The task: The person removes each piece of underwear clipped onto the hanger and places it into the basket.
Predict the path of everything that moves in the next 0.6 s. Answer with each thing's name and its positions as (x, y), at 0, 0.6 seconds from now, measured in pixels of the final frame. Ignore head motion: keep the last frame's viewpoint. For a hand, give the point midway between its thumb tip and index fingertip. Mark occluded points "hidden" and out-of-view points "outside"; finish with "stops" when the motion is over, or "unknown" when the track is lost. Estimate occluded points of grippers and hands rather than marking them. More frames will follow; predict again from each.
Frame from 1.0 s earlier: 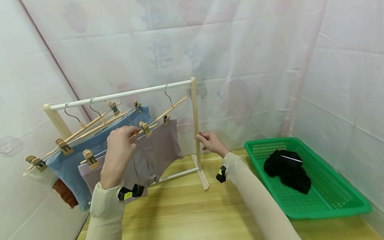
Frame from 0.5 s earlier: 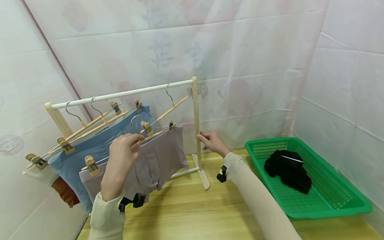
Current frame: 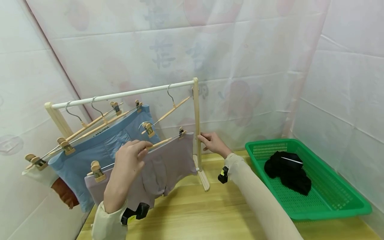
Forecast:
lavender boxer briefs: (151, 171) (164, 174)
wooden clip hanger: (144, 151) (157, 154)
left hand: (150, 150) (163, 155)
right hand: (199, 137) (209, 133)

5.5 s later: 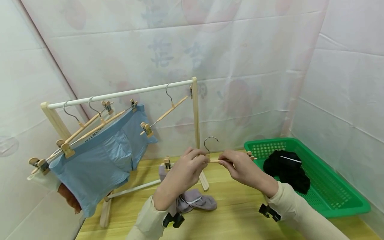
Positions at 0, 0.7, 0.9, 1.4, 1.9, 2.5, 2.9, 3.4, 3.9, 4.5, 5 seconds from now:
lavender boxer briefs: (190, 199) (180, 196) (181, 196) (182, 197) (182, 198) (186, 201) stops
wooden clip hanger: (209, 161) (217, 160) (219, 160) (221, 162) (220, 162) (222, 161) (220, 160) (213, 162) (208, 164) (205, 165) (197, 162)
left hand: (210, 165) (183, 158) (184, 159) (186, 163) (185, 163) (187, 162) (189, 157) (205, 163) (206, 167) (203, 169) (196, 166)
right hand: (221, 165) (231, 165) (232, 165) (234, 166) (234, 166) (235, 166) (233, 165) (226, 166) (220, 167) (216, 169) (211, 172)

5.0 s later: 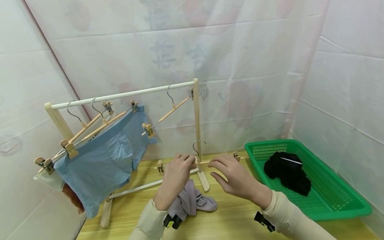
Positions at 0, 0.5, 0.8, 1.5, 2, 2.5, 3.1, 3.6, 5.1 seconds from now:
lavender boxer briefs: (188, 201) (188, 201) (188, 201) (183, 202) (181, 202) (182, 202) (185, 195) (210, 186) hidden
wooden clip hanger: (198, 163) (187, 162) (179, 161) (171, 162) (169, 162) (169, 163) (168, 163) (168, 163) (173, 164)
left hand: (198, 167) (187, 168) (178, 168) (169, 169) (168, 169) (168, 169) (167, 169) (167, 169) (172, 171)
right hand: (213, 174) (206, 188) (204, 195) (193, 198) (186, 201) (189, 200) (193, 192) (217, 183) unknown

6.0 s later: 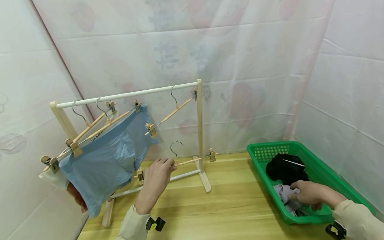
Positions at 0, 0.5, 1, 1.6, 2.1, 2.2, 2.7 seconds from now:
wooden clip hanger: (176, 164) (175, 165) (171, 162) (158, 158) (150, 149) (148, 147) hidden
left hand: (176, 171) (175, 171) (169, 170) (157, 163) (149, 154) (148, 152) unknown

